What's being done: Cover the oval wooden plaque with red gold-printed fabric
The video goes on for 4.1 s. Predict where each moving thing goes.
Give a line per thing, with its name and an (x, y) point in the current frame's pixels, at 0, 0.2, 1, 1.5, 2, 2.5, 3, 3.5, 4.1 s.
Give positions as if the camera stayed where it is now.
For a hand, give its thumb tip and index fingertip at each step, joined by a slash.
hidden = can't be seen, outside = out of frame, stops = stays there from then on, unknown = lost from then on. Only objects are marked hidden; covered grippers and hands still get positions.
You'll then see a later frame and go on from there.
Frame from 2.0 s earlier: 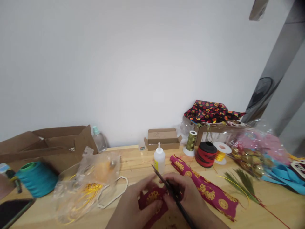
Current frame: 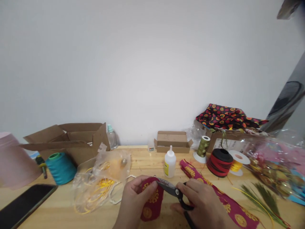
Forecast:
black scissors: (179, 193) (180, 194) (180, 193) (179, 193) (186, 195) (180, 190) stops
right hand: (175, 203)/(177, 192) (175, 202)/(178, 193) (177, 203)/(178, 191) (176, 210)/(180, 200) (181, 212)/(175, 189) (177, 199)/(175, 189) (177, 200)/(176, 192) (179, 197)/(176, 189) (179, 194)/(177, 188)

